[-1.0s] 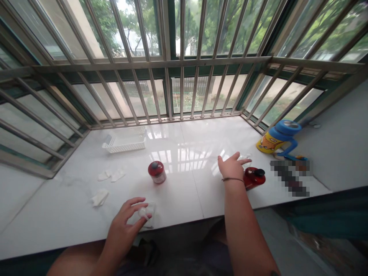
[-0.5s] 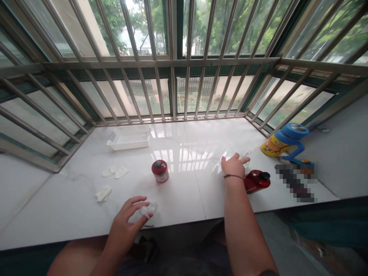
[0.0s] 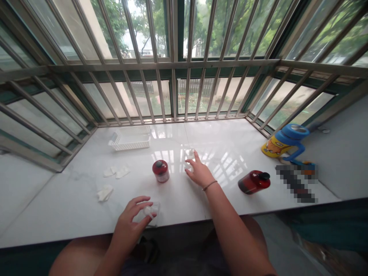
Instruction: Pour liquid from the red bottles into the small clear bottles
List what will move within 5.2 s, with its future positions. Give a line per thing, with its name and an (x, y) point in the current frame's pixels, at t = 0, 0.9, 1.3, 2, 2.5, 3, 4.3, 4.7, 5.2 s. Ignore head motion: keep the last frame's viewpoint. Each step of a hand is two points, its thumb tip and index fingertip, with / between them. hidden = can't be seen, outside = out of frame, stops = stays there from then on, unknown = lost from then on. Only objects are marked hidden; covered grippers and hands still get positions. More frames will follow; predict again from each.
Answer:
red bottle with pale label: (161, 172) (161, 172) (161, 172) (161, 172) (150, 180) (142, 185) (166, 195) (165, 195) (165, 192)
red bottle with dark label: (254, 182) (254, 182) (254, 180) (224, 149) stops
small clear container with white contents: (151, 213) (200, 174) (207, 155) stops
small clear container with white contents: (191, 158) (171, 170) (171, 170) (171, 170) (171, 170) (169, 171) (195, 185) stops
black bottle cap: (159, 165) (159, 165) (159, 165) (159, 165) (150, 175) (143, 177) (164, 182) stops
left hand: (151, 212)/(151, 206) (204, 171)/(203, 167) (210, 153)/(206, 149) (187, 200)/(188, 188) (161, 181)/(149, 170) (155, 184)/(142, 173) (169, 182)/(170, 178) (168, 183)/(170, 178) (172, 185)/(166, 178)
right hand: (187, 171)/(187, 163) (232, 198)/(229, 196) (244, 186)/(251, 174) (220, 159)/(223, 145) (197, 170)/(199, 161) (166, 178)/(167, 164) (192, 189)/(196, 176) stops

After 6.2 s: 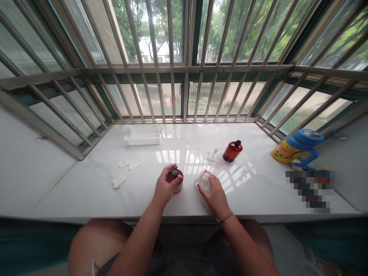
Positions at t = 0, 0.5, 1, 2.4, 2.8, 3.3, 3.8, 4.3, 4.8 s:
small clear container with white contents: (202, 182) (203, 182) (203, 182) (205, 191) stops
black bottle cap: (174, 173) (174, 174) (173, 172) (131, 176) stops
left hand: (181, 176)/(176, 167) (176, 176)/(179, 170) (177, 174)/(173, 168) (193, 202)/(197, 198) (209, 203)/(204, 179) (210, 198)/(210, 186) (210, 198)/(210, 185) (211, 199)/(207, 183) (208, 198)/(206, 181)
right hand: (200, 184)/(203, 173) (200, 184)/(203, 173) (200, 184)/(203, 173) (204, 198)/(203, 181) (206, 193)/(207, 179) (205, 189)/(210, 180) (206, 189)/(211, 178) (207, 190)/(213, 179) (204, 188)/(211, 181)

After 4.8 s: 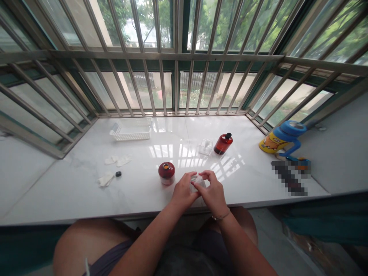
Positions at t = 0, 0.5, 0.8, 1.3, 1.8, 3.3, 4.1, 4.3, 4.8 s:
clear plastic lid: hidden hidden hidden hidden (198, 180) (206, 178) (223, 170) (215, 159) (212, 158)
left hand: (198, 191)/(197, 174) (205, 194)/(199, 175) (204, 194)/(196, 177) (203, 193)/(196, 179) (200, 191)/(194, 179) (203, 193)/(193, 179) (204, 197)/(192, 172) (203, 202)/(194, 179) (170, 181)/(158, 167)
right hand: (195, 182)/(202, 174) (213, 176)/(217, 169) (214, 179)/(214, 173) (209, 187)/(207, 175) (196, 183)/(201, 172) (203, 181)/(212, 169) (222, 169)/(227, 166) (218, 163)/(222, 161) (213, 160)/(214, 158)

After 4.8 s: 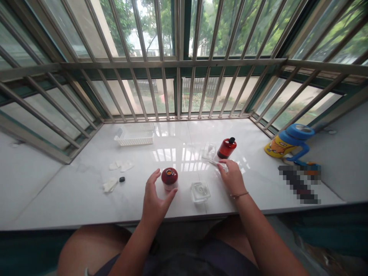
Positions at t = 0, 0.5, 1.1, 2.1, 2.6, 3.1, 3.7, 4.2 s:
red bottle with pale label: (170, 179) (172, 183) (170, 192) (176, 199) (178, 200) (180, 201) stops
left hand: (173, 188)/(161, 173) (180, 191)/(170, 174) (179, 199)/(172, 182) (182, 211)/(179, 184) (185, 212)/(181, 185) (187, 213)/(179, 187) stops
right hand: (217, 166)/(218, 164) (196, 200)/(200, 178) (195, 200)/(201, 183) (197, 203)/(199, 181) (202, 201)/(195, 183) (207, 200)/(193, 183) stops

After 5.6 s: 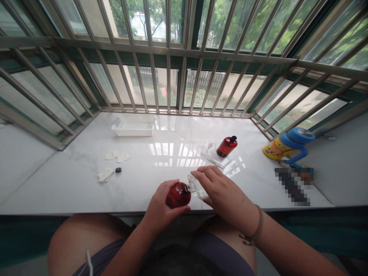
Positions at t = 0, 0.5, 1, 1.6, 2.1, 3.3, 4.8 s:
right hand: (207, 193)/(190, 176) (208, 192)/(191, 176) (209, 191)/(191, 176) (206, 190)/(192, 175) (204, 187)/(193, 174) (204, 183)/(192, 173) (199, 183)/(188, 175)

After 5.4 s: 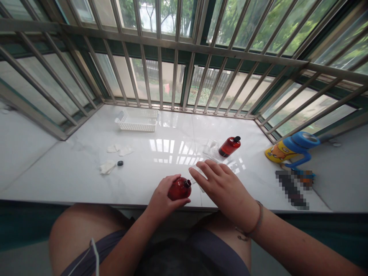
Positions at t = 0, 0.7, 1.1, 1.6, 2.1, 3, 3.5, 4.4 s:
right hand: (202, 180)/(191, 171) (201, 180)/(191, 170) (202, 180)/(190, 170) (201, 179)/(189, 170) (201, 180)/(188, 171) (198, 181)/(186, 173) stops

